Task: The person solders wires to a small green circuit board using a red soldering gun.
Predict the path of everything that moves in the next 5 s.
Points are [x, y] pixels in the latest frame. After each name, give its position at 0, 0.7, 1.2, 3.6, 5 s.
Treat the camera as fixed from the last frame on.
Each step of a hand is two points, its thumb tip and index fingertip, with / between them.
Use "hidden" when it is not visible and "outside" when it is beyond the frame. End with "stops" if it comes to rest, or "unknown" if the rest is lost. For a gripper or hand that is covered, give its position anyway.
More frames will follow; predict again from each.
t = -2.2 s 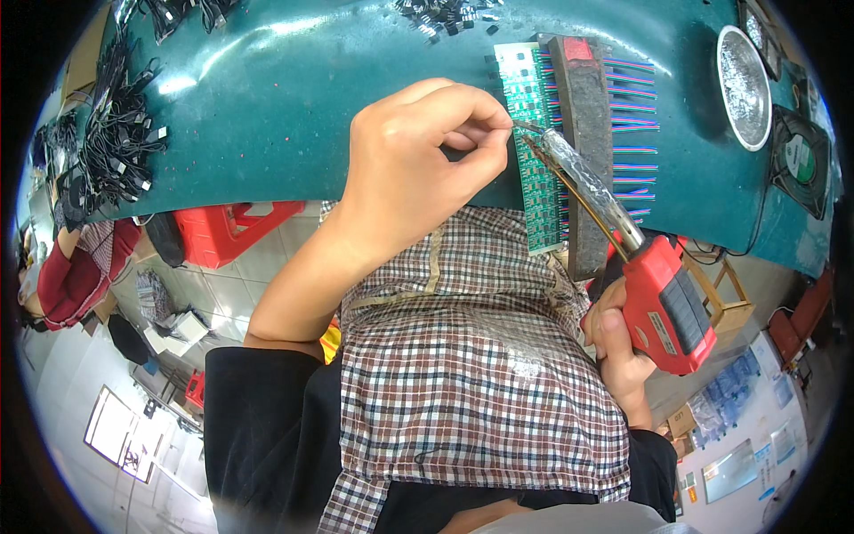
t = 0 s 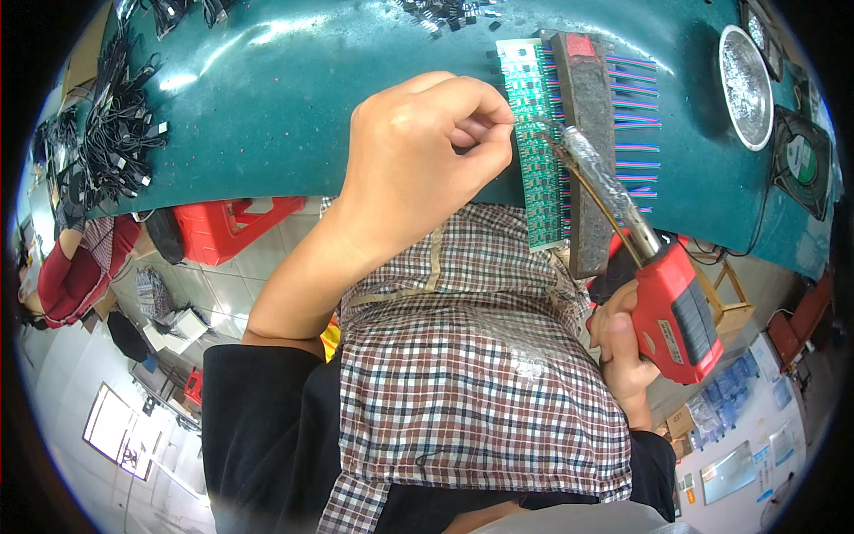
small black three-pin component: hidden [447, 30] [458, 70] hidden hidden
left hand: [491, 127]/[498, 115] [436, 37]/[432, 29] [449, 73]/[445, 59] unknown

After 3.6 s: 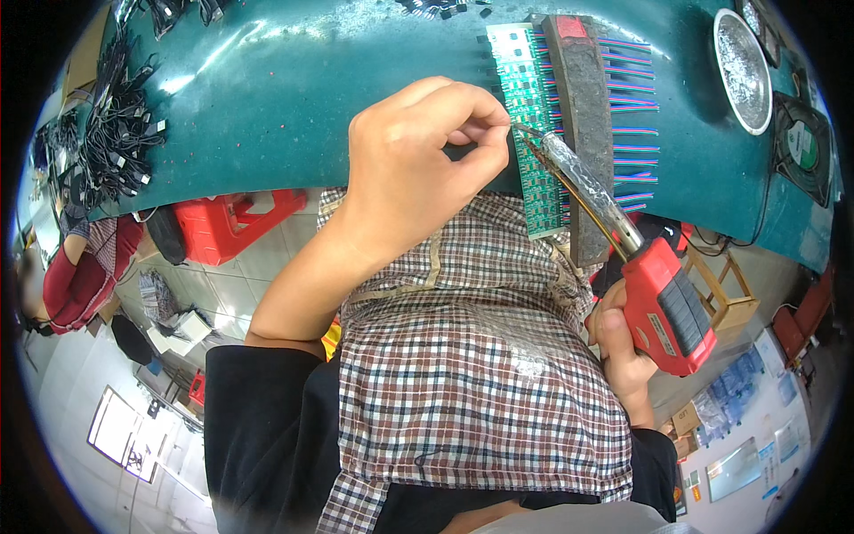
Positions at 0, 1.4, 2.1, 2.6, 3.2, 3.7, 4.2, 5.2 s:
red soldering gun: [655, 282] [681, 284] [672, 288] [653, 287] [656, 287] [654, 286] [656, 288] [676, 295]
small black three-pin component: hidden [430, 32] [514, 137] [511, 135] [513, 136] [512, 135] [510, 135] hidden
right hand: [600, 310]/[611, 304] [622, 308]/[621, 315] [613, 314]/[613, 318] [598, 315]/[605, 304] [599, 314]/[607, 308] [597, 315]/[608, 305] [601, 315]/[607, 315] [618, 315]/[615, 322]

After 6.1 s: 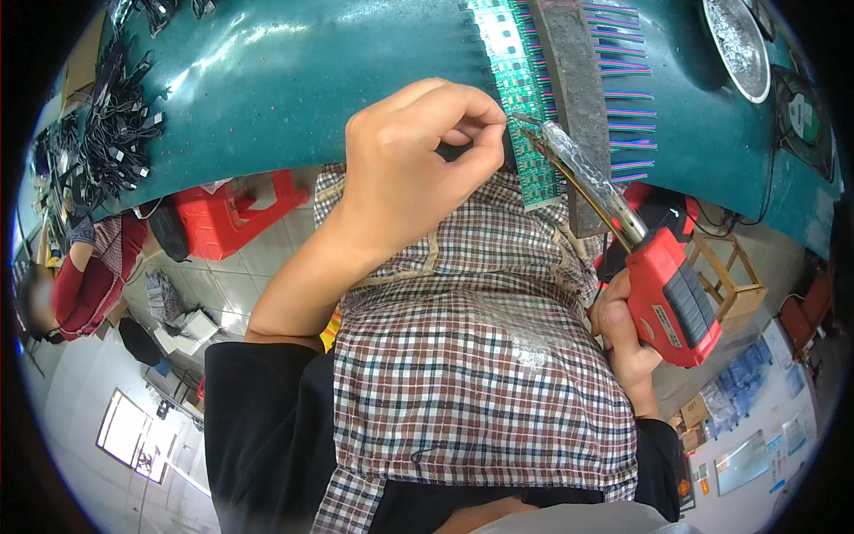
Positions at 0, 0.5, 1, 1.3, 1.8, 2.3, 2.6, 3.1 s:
red soldering gun: [659, 271] [662, 273] [661, 275] [655, 270] [697, 279] [694, 271] [692, 269] [680, 279]
small black three-pin component: hidden hidden hidden hidden hidden hidden [430, 21] [502, 127]
right hand: [603, 303]/[610, 295] [607, 303]/[612, 298] [608, 305]/[612, 301] [606, 300]/[612, 299] [636, 297]/[635, 299] [635, 292]/[630, 297] [632, 293]/[629, 299] [624, 302]/[622, 309]

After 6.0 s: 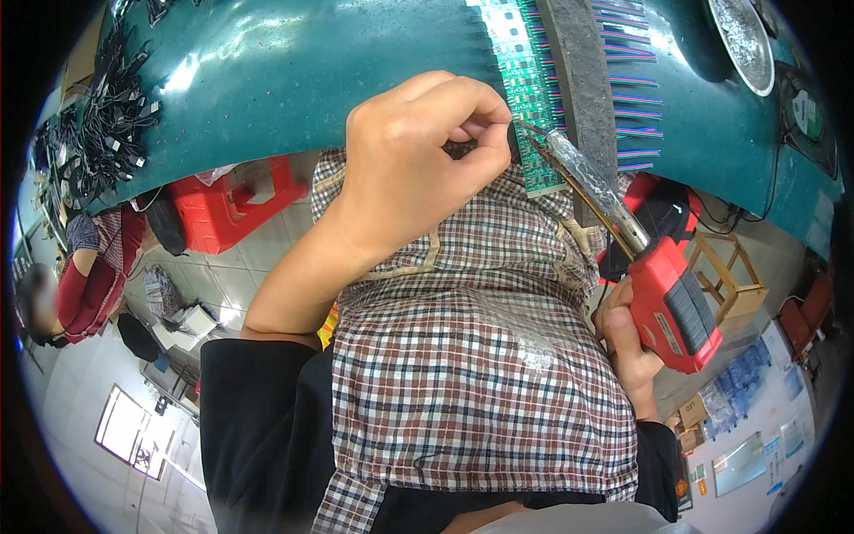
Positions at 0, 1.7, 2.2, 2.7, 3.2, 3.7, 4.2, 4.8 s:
red soldering gun: [660, 279] [813, 375] [724, 256] [661, 251] [654, 247] stops
small black three-pin component: hidden hidden [465, 61] [503, 104] [506, 104] [505, 106] hidden hidden

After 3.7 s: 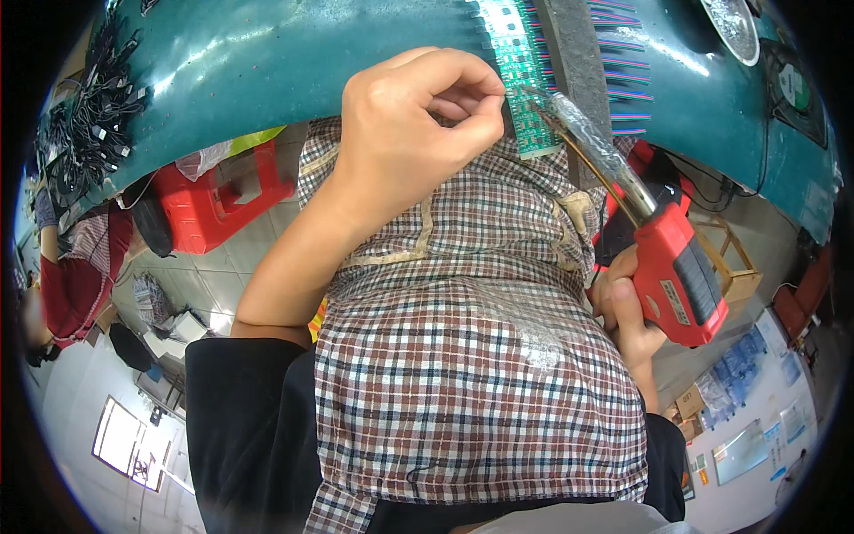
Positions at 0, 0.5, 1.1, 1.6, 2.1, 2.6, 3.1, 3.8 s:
red soldering gun: [666, 247] [663, 250] [663, 251] [664, 254] [675, 261] [678, 260] [701, 266] [700, 264]
right hand: [609, 277]/[613, 272] [611, 279]/[616, 281] [608, 283]/[613, 278] [610, 289]/[613, 282] [617, 291]/[616, 282] [616, 288]/[618, 286] [646, 289]/[641, 295] [643, 290]/[636, 299]

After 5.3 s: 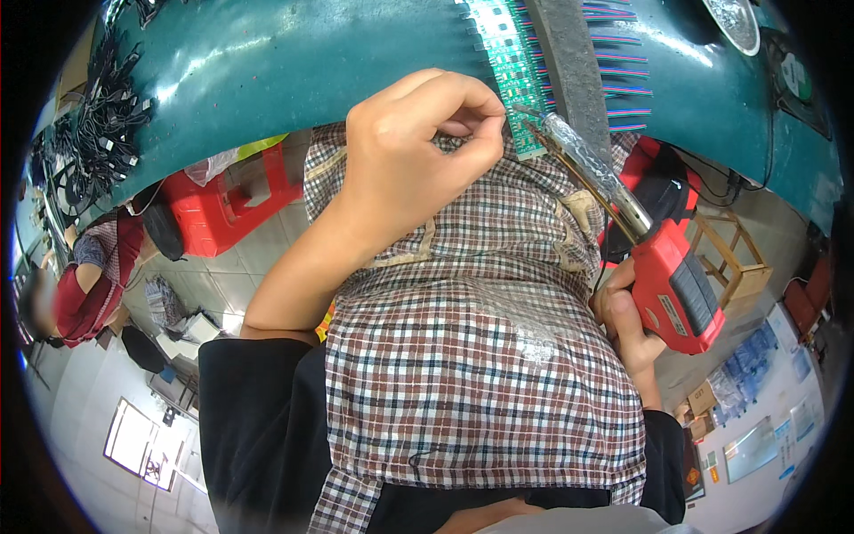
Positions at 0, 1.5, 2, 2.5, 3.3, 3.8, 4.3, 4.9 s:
red soldering gun: [664, 262] [662, 256] [662, 260] [660, 265] [814, 180] [812, 227] [801, 246] [726, 279]
small black three-pin component: hidden hidden hidden hidden hidden outside outside [497, 120]
right hand: [611, 290]/[615, 285] [608, 289]/[614, 286] [606, 294]/[613, 282] [604, 294]/[612, 290] [775, 174]/[775, 162] [766, 213]/[771, 193] [753, 240]/[760, 210] [671, 293]/[676, 255]

